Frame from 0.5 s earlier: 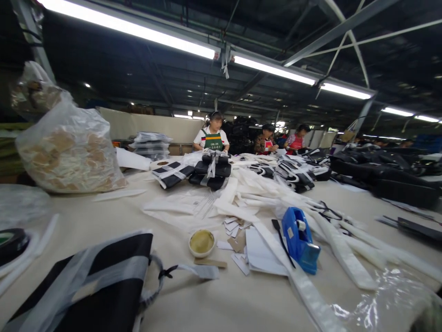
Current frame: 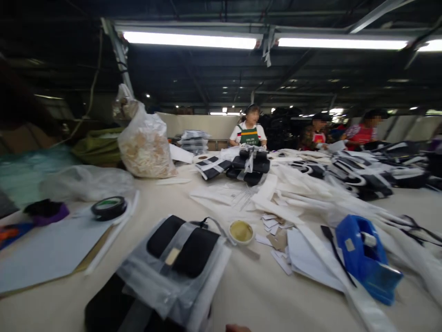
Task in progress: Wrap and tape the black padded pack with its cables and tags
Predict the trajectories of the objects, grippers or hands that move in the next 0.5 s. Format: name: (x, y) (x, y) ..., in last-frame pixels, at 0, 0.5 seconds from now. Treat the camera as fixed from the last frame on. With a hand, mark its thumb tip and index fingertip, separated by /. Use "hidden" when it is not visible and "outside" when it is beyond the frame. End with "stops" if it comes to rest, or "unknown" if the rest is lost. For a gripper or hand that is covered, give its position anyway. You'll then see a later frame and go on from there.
black padded pack with cables and tags: (162, 281) (171, 290)
right hand: (270, 295)/(265, 296) outside/(233, 330)

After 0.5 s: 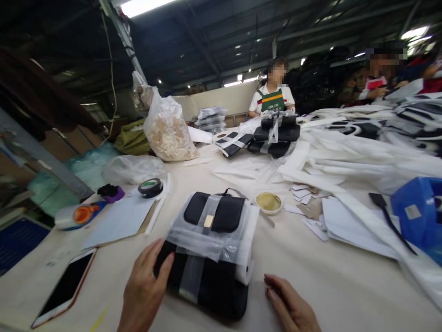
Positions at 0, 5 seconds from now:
left hand: (171, 256)/(165, 243) (196, 273)/(191, 243)

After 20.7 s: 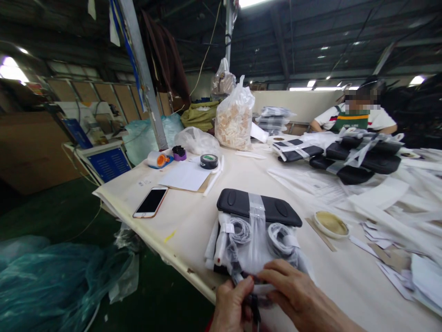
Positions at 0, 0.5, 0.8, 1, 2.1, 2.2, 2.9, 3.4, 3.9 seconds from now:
left hand: (252, 275)/(250, 284) (252, 282)/(248, 283) (255, 286)/(250, 285) (251, 282)/(248, 276) (253, 295)/(252, 290) (253, 295)/(252, 290) (253, 293)/(246, 289) (259, 292)/(251, 288) (245, 281)/(241, 285)
right hand: (275, 283)/(256, 284) (290, 298)/(271, 292) unknown

